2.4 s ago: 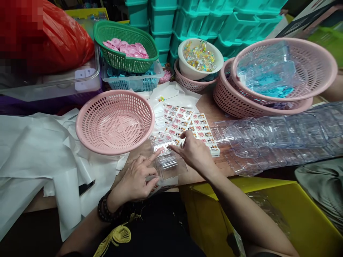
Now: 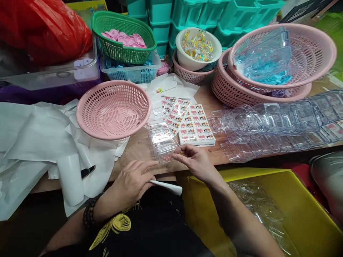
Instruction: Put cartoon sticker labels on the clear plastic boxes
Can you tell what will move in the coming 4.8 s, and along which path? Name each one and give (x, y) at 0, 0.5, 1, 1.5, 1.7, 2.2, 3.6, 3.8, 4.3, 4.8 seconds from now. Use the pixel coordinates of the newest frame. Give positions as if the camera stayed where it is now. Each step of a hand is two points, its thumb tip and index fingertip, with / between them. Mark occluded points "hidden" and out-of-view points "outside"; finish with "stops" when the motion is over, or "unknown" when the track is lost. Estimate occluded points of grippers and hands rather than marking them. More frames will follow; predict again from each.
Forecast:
clear plastic box: (163, 143) (163, 143) (163, 143) (163, 143) (164, 144) (166, 145) outside hidden hidden hidden
clear plastic box: hidden hidden hidden hidden hidden hidden (254, 152) (254, 152) (241, 125) (175, 147)
cartoon sticker sheet: (166, 187) (167, 186) (165, 187) (166, 187) (168, 187) (168, 188) (188, 197) (189, 200) (172, 176) (174, 187)
left hand: (152, 179)/(154, 181) (152, 178)/(153, 181) (152, 179)/(151, 183) (152, 179)/(151, 183) (155, 180)/(154, 183) (155, 180)/(159, 182) (183, 192)/(175, 187) (184, 194)/(181, 193) (165, 177)/(161, 171) (161, 179)/(160, 180)
right hand: (170, 153)/(174, 154) (170, 153)/(172, 154) (169, 154)/(172, 156) (169, 155)/(172, 156) (169, 153)/(173, 157) (181, 142)/(187, 143) outside (231, 206)/(238, 182) (250, 124)/(257, 110) (180, 137)/(182, 139)

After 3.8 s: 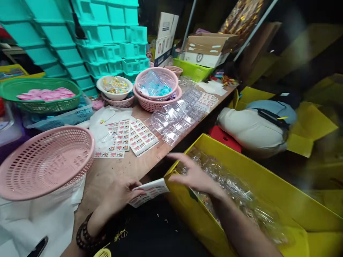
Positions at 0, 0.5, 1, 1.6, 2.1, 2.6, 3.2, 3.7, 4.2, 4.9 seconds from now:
clear plastic box: (170, 134) (160, 124) (126, 159) (115, 169) (106, 166) (106, 166) (107, 165) (108, 165) (110, 166) (112, 166)
cartoon sticker sheet: (149, 192) (130, 182) (133, 189) (126, 191) (112, 197) (125, 200) (126, 189) (126, 186) stops
cartoon sticker label: hidden hidden hidden hidden hidden (122, 190) (112, 157) stops
left hand: (143, 190)/(142, 191) (122, 185)/(121, 185) (121, 190)/(121, 193) (117, 193)/(115, 194) (110, 188)/(115, 187) (116, 194)/(117, 196) (119, 185)/(118, 190) (120, 186)/(116, 195) (121, 186)/(119, 193) (121, 186)/(119, 193)
right hand: (170, 175)/(169, 158) (160, 121)/(160, 112) (123, 149)/(129, 150) (124, 170)/(133, 172) (112, 184)/(112, 186) (129, 180)/(127, 181) (114, 155)/(122, 154) stops

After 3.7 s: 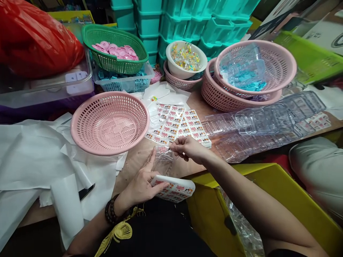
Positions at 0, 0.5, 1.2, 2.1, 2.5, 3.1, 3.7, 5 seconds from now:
cartoon sticker sheet: (173, 188) (174, 189) (173, 189) (169, 193) (159, 186) (162, 197) (167, 210) (170, 197)
cartoon sticker label: hidden hidden hidden hidden hidden hidden (183, 202) (169, 176)
left hand: (167, 184)/(160, 191) (166, 184)/(162, 189) (166, 184)/(162, 189) (163, 185)/(162, 183) (150, 182)/(148, 186) (154, 186)/(149, 179) (157, 193)/(153, 192) (159, 196)/(163, 198)
right hand: (166, 148)/(175, 150) (166, 148)/(172, 151) (164, 148)/(173, 149) (173, 163)/(173, 164) (180, 164)/(180, 164) (175, 191)/(177, 188) (198, 195)/(192, 196) (170, 171)/(177, 172)

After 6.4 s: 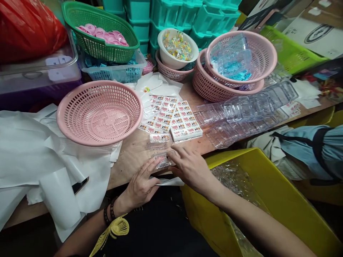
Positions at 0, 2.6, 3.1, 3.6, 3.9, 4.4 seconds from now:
clear plastic box: (230, 55) (291, 16) (175, 116) (152, 139) (149, 153) (153, 154)
cartoon sticker sheet: (169, 182) hidden (174, 171) (153, 188) (148, 192) (166, 205)
right hand: (170, 159)/(170, 153) (289, 39)/(299, 21) (198, 116)/(184, 103) (154, 160)/(146, 148) (167, 157)/(158, 150) (163, 188)/(159, 186)

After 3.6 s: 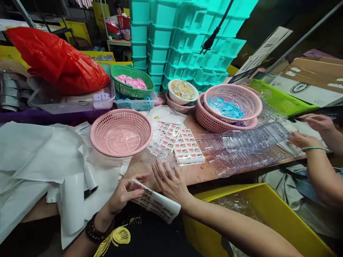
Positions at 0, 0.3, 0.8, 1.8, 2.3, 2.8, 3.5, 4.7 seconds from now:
clear plastic box: (158, 157) (155, 167) (159, 169) (162, 166) (158, 167) stops
cartoon sticker sheet: (155, 201) (150, 204) (166, 220) (170, 208) (158, 216) (155, 214) stops
cartoon sticker label: hidden hidden hidden (179, 175) (162, 180) (157, 178) (156, 178) (159, 176)
left hand: (144, 191)/(147, 185) (144, 192)/(143, 189) (163, 200)/(161, 201) (163, 189)/(161, 189) (147, 207)/(148, 210) (147, 205)/(146, 208) (147, 204)/(147, 207) (154, 197)/(153, 199)
right hand: (158, 177)/(152, 165) (170, 173)/(163, 166) (164, 201)/(161, 199) (185, 177)/(183, 179) (165, 179)/(167, 182) (159, 176)/(162, 180) (159, 175)/(163, 180) (169, 177)/(176, 172)

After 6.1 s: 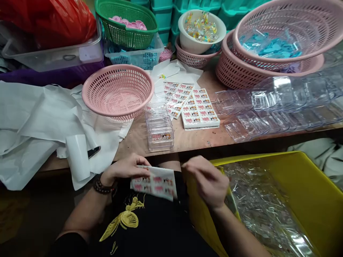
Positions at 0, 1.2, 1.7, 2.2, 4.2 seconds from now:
cartoon sticker sheet: (154, 182) (158, 170) (160, 169) (157, 167) (157, 170)
left hand: (152, 176)/(152, 173) (145, 167)/(148, 168) (148, 165)/(150, 167) (148, 164)/(149, 166) (157, 161)/(155, 171)
right hand: (185, 167)/(179, 165) (163, 151)/(163, 151) (163, 150)/(163, 151) (161, 150)/(164, 149) (174, 155)/(167, 154)

